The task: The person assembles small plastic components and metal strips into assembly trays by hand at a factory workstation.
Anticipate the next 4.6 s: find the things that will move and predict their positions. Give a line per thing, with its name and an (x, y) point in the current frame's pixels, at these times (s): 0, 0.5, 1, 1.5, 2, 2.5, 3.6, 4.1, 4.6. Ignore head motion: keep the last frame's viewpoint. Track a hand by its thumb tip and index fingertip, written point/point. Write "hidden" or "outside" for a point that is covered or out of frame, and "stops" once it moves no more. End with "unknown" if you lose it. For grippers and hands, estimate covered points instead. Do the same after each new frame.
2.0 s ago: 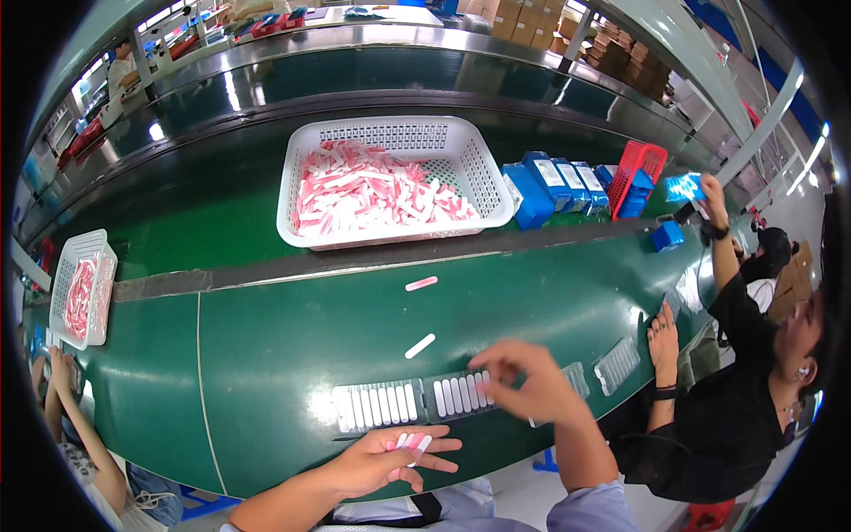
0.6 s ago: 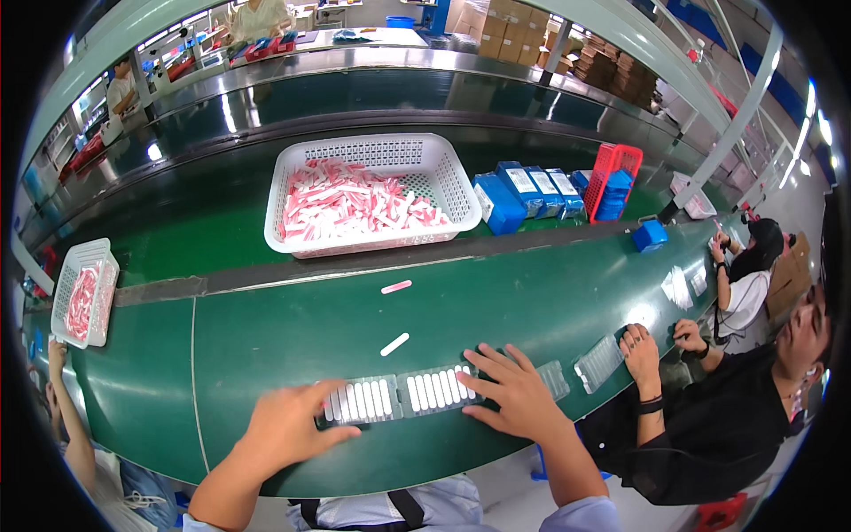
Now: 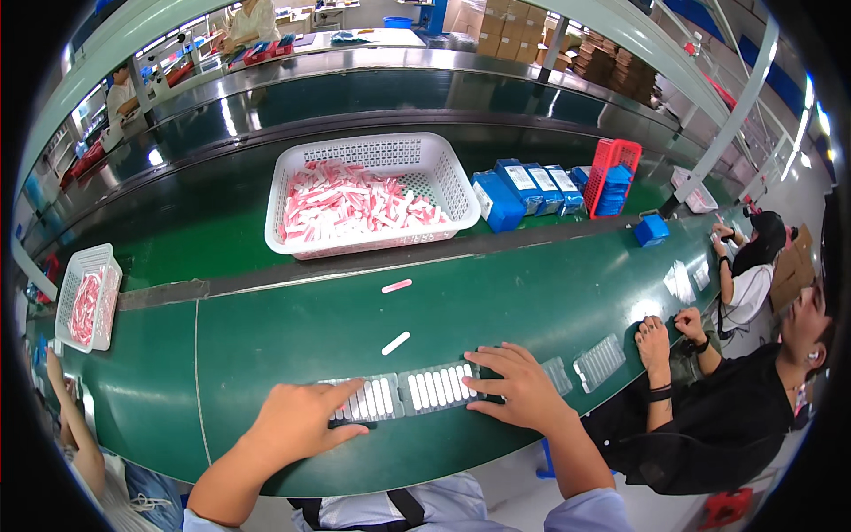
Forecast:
clear tray filled with white strips: (364, 399) (356, 397) (461, 347) (496, 323) stops
clear tray filled with white strips: (440, 387) (442, 383) (524, 325) (524, 325) (524, 325) hidden hidden hidden hidden
clear slotted plastic tray: (555, 378) (555, 378) (555, 378) (493, 400) (336, 397) stops
clear slotted plastic tray: (600, 363) (600, 363) (592, 366) (561, 373) (427, 408) (435, 393) stops
bunch of pink and white strips: hidden hidden hidden hidden hidden hidden (295, 377) (286, 356) (288, 360)
pink and white plastic strip: (395, 343) (395, 343) (395, 343) (395, 343) (395, 343) (479, 305) (380, 347) (347, 356) (342, 394)
left hand: (367, 435)/(358, 387) (332, 432)/(317, 384) (431, 387)/(409, 347) (402, 325)/(392, 292) (384, 315)/(382, 299) (302, 389)/(297, 371) (308, 394)/(327, 352) (296, 357)/(316, 341) (301, 363)/(319, 346)
right hand: (476, 406)/(469, 376) (461, 403)/(442, 367) (566, 376)/(592, 335) (510, 414)/(525, 380) (419, 388)/(438, 348) (469, 309)/(496, 307) (400, 352)/(399, 340) (365, 357)/(367, 350) (350, 397)/(342, 377)

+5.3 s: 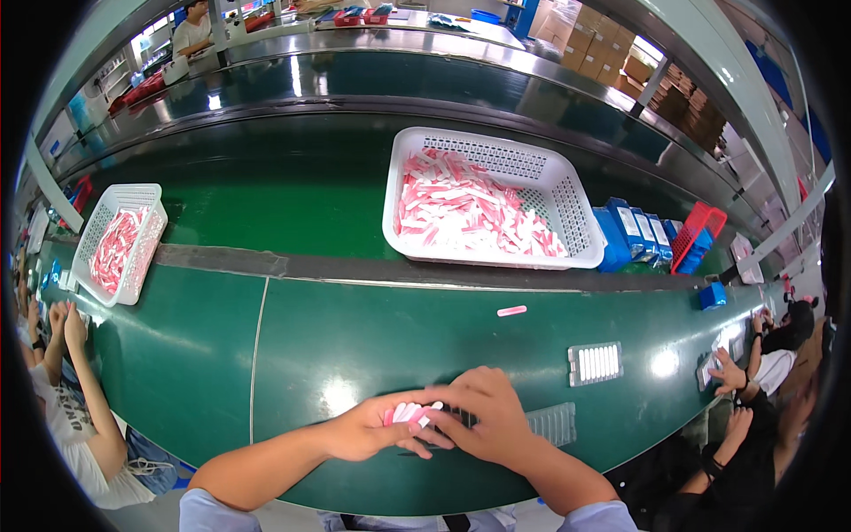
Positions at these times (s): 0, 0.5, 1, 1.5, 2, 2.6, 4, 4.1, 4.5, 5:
bunch of pink and white strips: (408, 415) (389, 389) (384, 383) (384, 383) (388, 396) (400, 418) (395, 395) (405, 402) (418, 419) (417, 422)
pink and white plastic strip: hidden (460, 393) (445, 419) stops
left hand: (420, 422)/(446, 392) (405, 396)/(426, 375) (401, 388)/(421, 367) (403, 390)/(422, 370) (411, 401)/(432, 389) (423, 424)/(443, 416) (411, 409)/(438, 382) (419, 417)/(445, 386) (429, 435)/(451, 395) (422, 427)/(451, 426)
right hand: (440, 412)/(439, 391) (470, 401)/(469, 391) (449, 429)/(445, 414) (451, 422)/(444, 380) (478, 403)/(483, 395) (447, 421)/(448, 409) (463, 439)/(466, 426) (457, 432)/(460, 416) (431, 432)/(433, 422) (460, 424)/(441, 414)

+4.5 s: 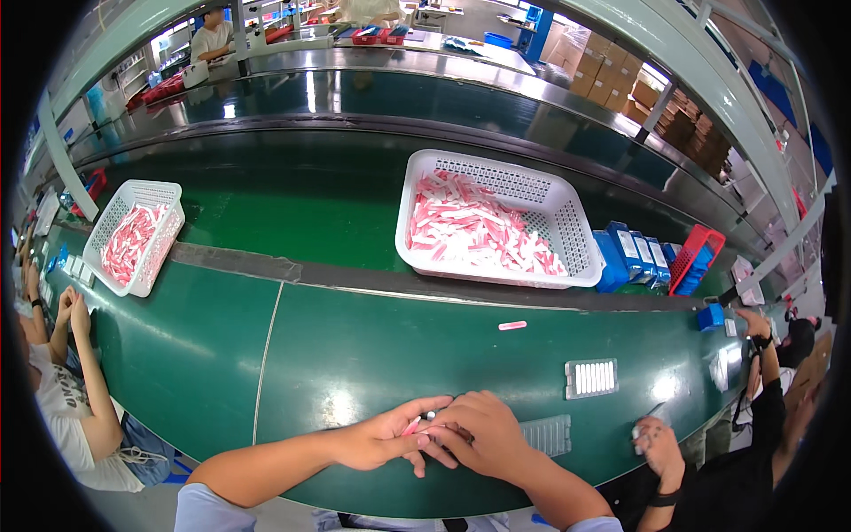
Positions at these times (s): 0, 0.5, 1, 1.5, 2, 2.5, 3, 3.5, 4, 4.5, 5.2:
bunch of pink and white strips: (419, 423) (417, 425) (421, 417) (420, 419) (416, 430) (414, 433) hidden hidden hidden (401, 405) (380, 394)
left hand: (428, 437)/(452, 401) (422, 429)/(450, 432) (421, 418)/(444, 421) (422, 419)/(444, 423) (427, 431)/(447, 434) (430, 436)/(449, 439) (443, 452)/(452, 436) (440, 462)/(452, 438) (434, 459)/(453, 441) (406, 416)/(434, 411) (396, 396)/(423, 410)
right hand: (431, 435)/(433, 425) (459, 429)/(441, 416) (487, 394)/(487, 385) (472, 426)/(464, 396) (447, 429)/(443, 416) (456, 440)/(442, 432) (482, 427)/(478, 413) (474, 430)/(468, 396) (472, 419)/(471, 392) (460, 426)/(459, 392) (496, 394)/(492, 389)

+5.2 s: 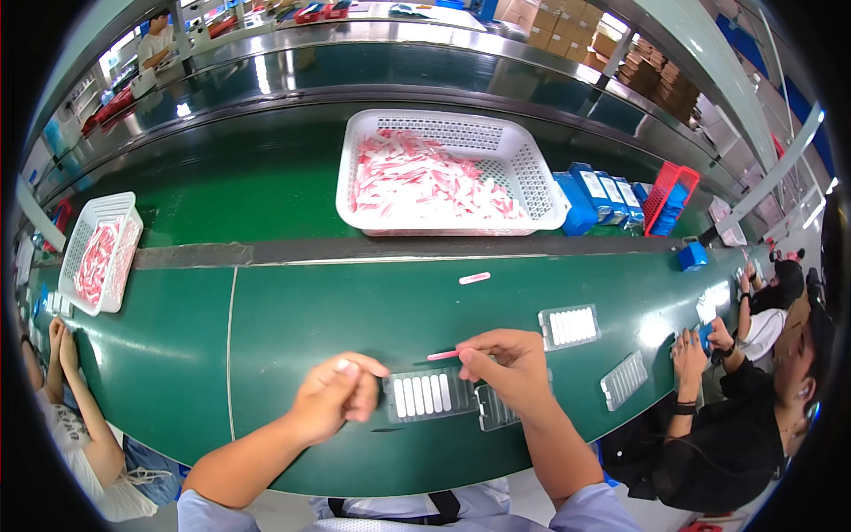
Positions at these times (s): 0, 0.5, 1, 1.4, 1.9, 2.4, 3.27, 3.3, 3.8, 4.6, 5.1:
clear slotted plastic tray: (431, 394) (431, 394) (431, 394) (431, 394) (431, 394) (443, 394) (543, 329) (550, 324) (574, 318) stops
clear slotted plastic tray: (505, 404) (505, 404) (505, 404) (505, 404) (505, 404) (505, 404) (511, 431) (512, 430) (518, 424) (513, 422) (509, 420)
pink and white plastic strip: (444, 355) (463, 385) (459, 387) (455, 389) (455, 389) (459, 388) hidden hidden hidden hidden hidden
pink and white plastic strip: hidden hidden (396, 404) (453, 344) (471, 382) (466, 386) hidden hidden hidden hidden hidden
left hand: (359, 366)/(390, 378) (330, 349)/(370, 373) (396, 410)/(398, 370) (402, 412)/(402, 360) (337, 390)/(337, 405) (385, 405)/(391, 389) (514, 357)/(525, 306) (523, 353)/(534, 303) (520, 214)/(516, 205) (461, 205)/(460, 183) (460, 228)/(466, 195)
right hand: (464, 353)/(460, 348) (468, 390)/(460, 372) (419, 402)/(414, 385) (475, 343)/(468, 350) (477, 374)/(474, 368) (485, 352)/(487, 323) (509, 430)/(513, 404) (509, 428)/(514, 403) (513, 436)/(531, 399) (512, 439)/(529, 402) (508, 437)/(525, 403)

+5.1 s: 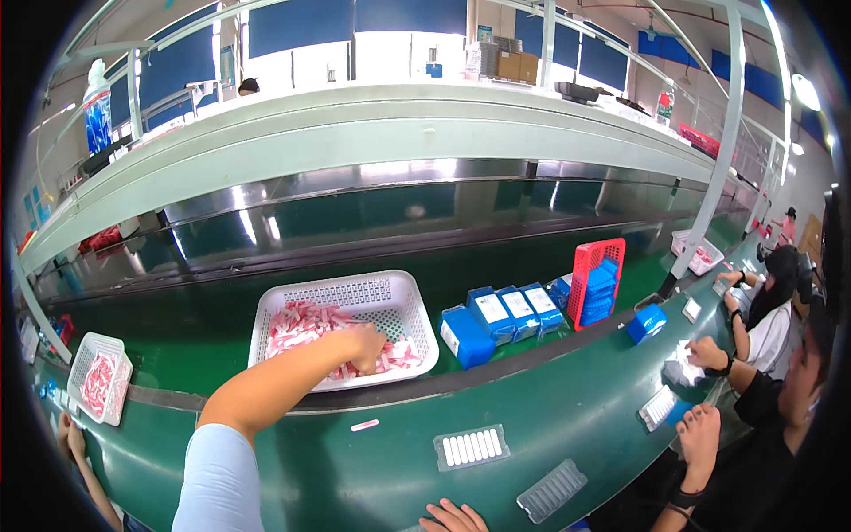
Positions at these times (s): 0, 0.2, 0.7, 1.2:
handful of pink and white strips: hidden hidden (406, 346) (396, 303)
left hand: (371, 378)/(379, 344) (378, 372)/(383, 350) (398, 366)/(398, 349) (398, 328)/(401, 313)

